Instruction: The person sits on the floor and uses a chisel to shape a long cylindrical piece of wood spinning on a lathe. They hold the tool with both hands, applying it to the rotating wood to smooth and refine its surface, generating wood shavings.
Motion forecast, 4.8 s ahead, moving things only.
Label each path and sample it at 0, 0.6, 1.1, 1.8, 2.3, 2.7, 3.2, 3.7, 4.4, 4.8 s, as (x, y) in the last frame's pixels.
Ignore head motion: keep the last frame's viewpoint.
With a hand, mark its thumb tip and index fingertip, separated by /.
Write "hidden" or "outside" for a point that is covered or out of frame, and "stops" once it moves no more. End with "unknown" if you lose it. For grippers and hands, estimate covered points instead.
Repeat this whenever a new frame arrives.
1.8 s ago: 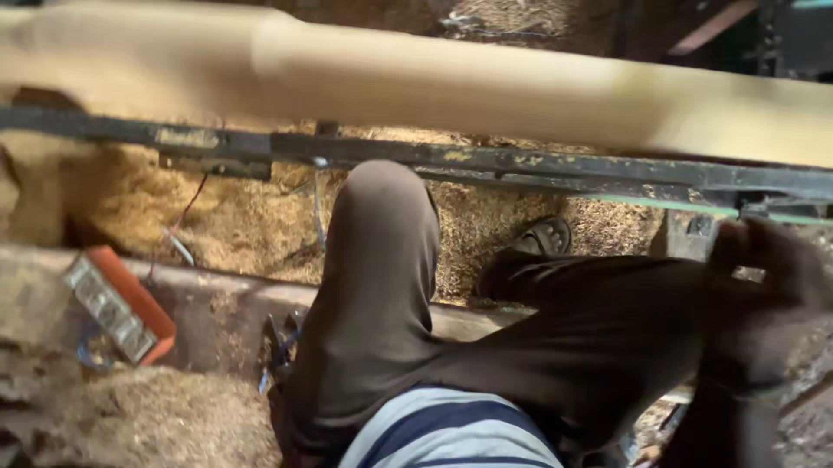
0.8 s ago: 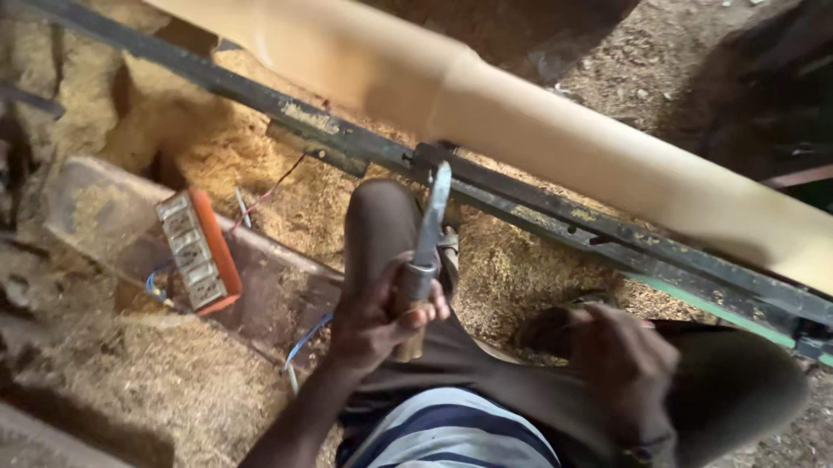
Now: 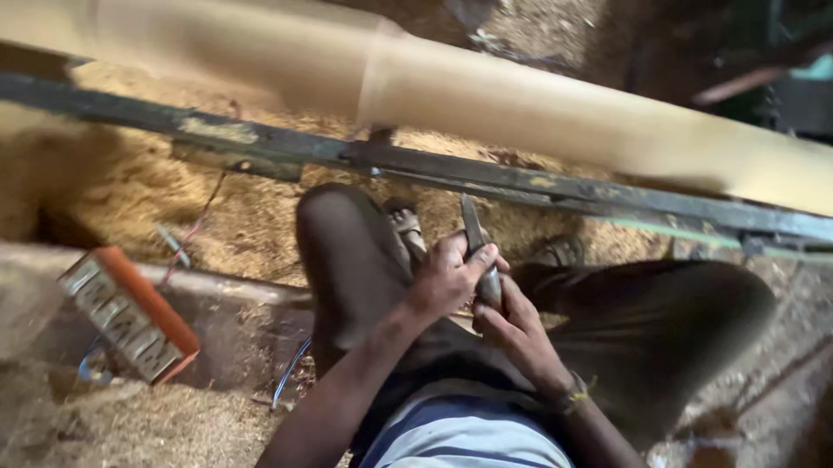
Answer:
wood-handled steel chisel: (482, 264) (471, 265) (483, 259) (496, 241) (491, 242) (486, 237) (481, 234) (475, 233) (468, 234) (456, 236)
left hand: (493, 249)/(498, 253) (483, 243)/(480, 254) (490, 242)/(494, 253) (497, 199)/(510, 216) (495, 189)/(503, 214) (492, 190)/(502, 216) (487, 184)/(501, 214) (482, 184)/(496, 213) (471, 190)/(481, 210) (462, 190)/(471, 208)
right hand: (480, 311)/(478, 296) (537, 319)/(578, 259) (482, 324)/(515, 261) (493, 259)/(513, 222) (493, 254)/(508, 210) (490, 253)/(504, 213) (487, 251)/(502, 210) (482, 251)/(498, 210) (473, 240)/(497, 198) (460, 244)/(482, 202)

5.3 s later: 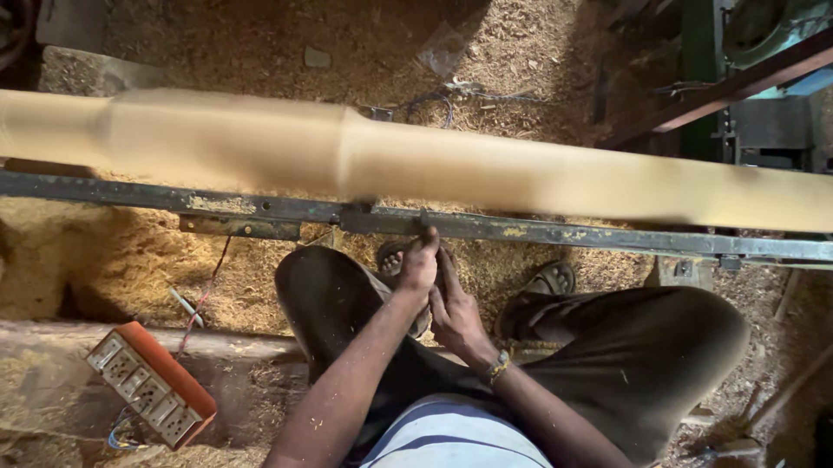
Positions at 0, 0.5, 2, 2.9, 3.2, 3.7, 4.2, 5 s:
wood-handled steel chisel: (429, 278) (420, 280) (399, 270) (383, 276) (505, 283) (555, 290) (555, 294) (546, 301)
left hand: (431, 232)/(444, 244) (422, 228)/(434, 240) (398, 223)/(408, 239) (384, 223)/(397, 235) (509, 240)/(515, 267) (557, 244)/(572, 269) (561, 243)/(568, 266) (566, 237)/(575, 260)
right hand: (431, 290)/(447, 246) (426, 289)/(440, 246) (400, 282)/(411, 234) (399, 284)/(406, 242) (506, 296)/(521, 263) (564, 303)/(582, 266) (569, 298)/(588, 263) (549, 290)/(566, 257)

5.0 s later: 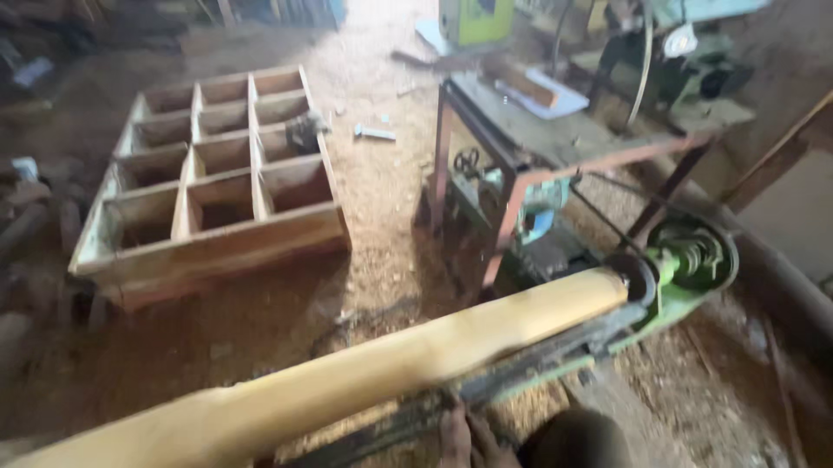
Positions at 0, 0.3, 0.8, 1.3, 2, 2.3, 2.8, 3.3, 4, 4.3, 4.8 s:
wood-handled steel chisel: (466, 439) (462, 427) (460, 427) (451, 430) (445, 430) (444, 429) (443, 427) (443, 430) (465, 432) (472, 421) (469, 413)
left hand: (451, 374)/(468, 390) (451, 385)/(469, 401) (452, 384)/(468, 396) (440, 377)/(456, 387) (435, 379)/(451, 389) (434, 380)/(450, 391) (433, 381)/(448, 391) (432, 383)/(447, 393) (462, 411)/(473, 390) (473, 385)/(489, 374) (473, 382)/(487, 359)
right hand: (461, 428)/(460, 391) (467, 432)/(466, 397) (464, 428)/(466, 394) (458, 429)/(458, 391) (451, 431)/(450, 389) (450, 433)/(448, 392) (450, 432)/(449, 392) (445, 434)/(444, 391) (460, 434)/(464, 408) (462, 433)/(472, 405) (462, 428)/(473, 399)

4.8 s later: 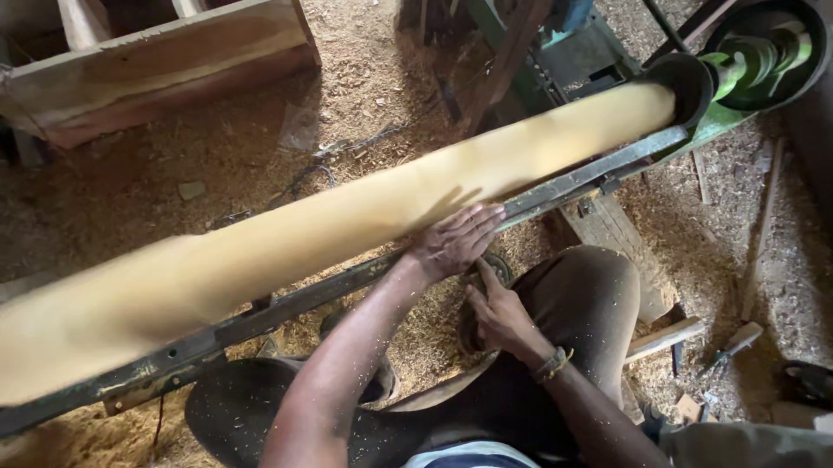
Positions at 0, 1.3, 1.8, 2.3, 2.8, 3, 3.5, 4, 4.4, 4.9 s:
wood-handled steel chisel: (475, 273) (464, 276) (459, 278) (454, 278) (450, 282) (447, 280) (444, 279) (441, 278) (441, 281) (435, 281)
left hand: (480, 241)/(498, 217) (456, 245)/(481, 225) (461, 247)/(478, 226) (460, 245)/(472, 222) (454, 249)/(469, 225) (454, 247)/(468, 223) (447, 249)/(460, 228) (443, 249)/(460, 227) stops
right hand: (468, 289)/(479, 259) (459, 292)/(467, 258) (456, 295)/(464, 260) (451, 296)/(460, 260) (448, 300)/(454, 264) (447, 302)/(454, 266) (444, 301)/(449, 268) (443, 301)/(449, 264) (439, 301)/(446, 260) (434, 304)/(442, 264)

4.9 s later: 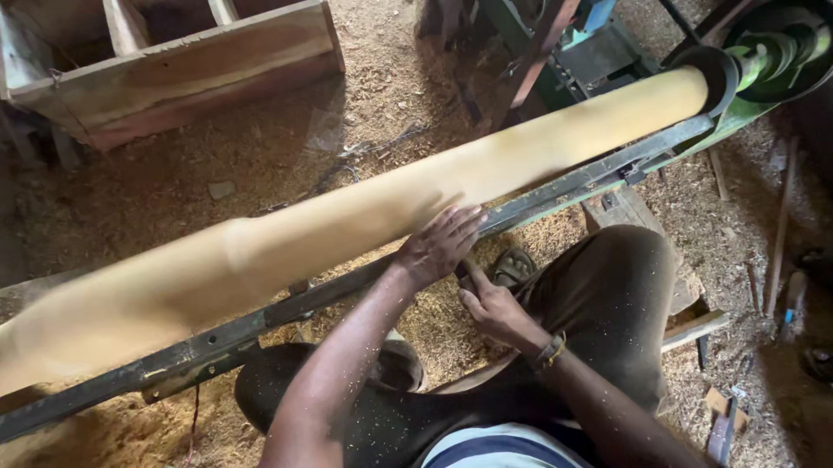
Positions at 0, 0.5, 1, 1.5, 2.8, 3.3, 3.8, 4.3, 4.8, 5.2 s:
wood-handled steel chisel: (462, 270) (458, 271) (454, 273) (453, 276) (438, 275) (436, 276) (429, 275) (426, 278) (419, 279) (416, 283)
left hand: (467, 242)/(481, 218) (459, 243)/(474, 221) (456, 249)/(467, 226) (451, 249)/(465, 228) (439, 251)/(450, 230) (435, 250)/(448, 229) (432, 252)/(443, 232) (428, 251)/(441, 226) (420, 256)/(433, 233) (414, 257)/(433, 230)
right hand: (462, 292)/(469, 254) (459, 293)/(464, 253) (454, 294)/(460, 252) (451, 297)/(458, 257) (442, 299)/(446, 259) (436, 298)/(440, 255) (434, 300)/(436, 260) (426, 300)/(429, 259) (423, 305)/(426, 265) (419, 308)/(420, 269)

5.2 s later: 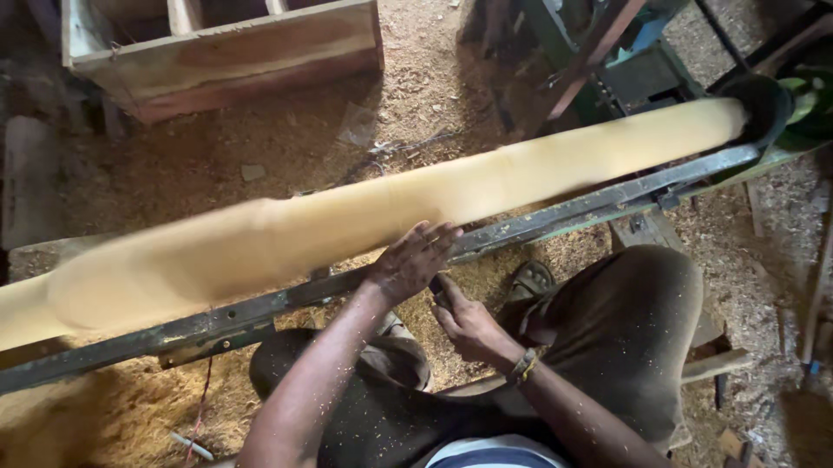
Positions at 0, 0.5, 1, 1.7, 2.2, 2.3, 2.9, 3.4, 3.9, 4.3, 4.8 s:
wood-handled steel chisel: (435, 285) (429, 283) (425, 286) (423, 282) (415, 286) (412, 287) (510, 259) (502, 260) (494, 262) (488, 263) (486, 268)
left hand: (435, 259)/(457, 234) (431, 263)/(449, 239) (426, 261)/(448, 238) (421, 265)/(441, 242) (417, 266)/(432, 246) (413, 267)/(430, 247) (503, 240)/(534, 223) (506, 240)/(527, 218) (495, 240)/(517, 215) (493, 242)/(512, 220) (489, 239)/(507, 220)
right hand: (436, 309)/(441, 271) (431, 308)/(434, 273) (426, 309)/(426, 270) (426, 310)/(428, 276) (418, 313)/(419, 271) (418, 312)/(416, 275) (510, 286)/(519, 251) (503, 285)/(510, 249) (495, 287)/(500, 248) (490, 287)/(496, 249) (486, 290)/(495, 252)

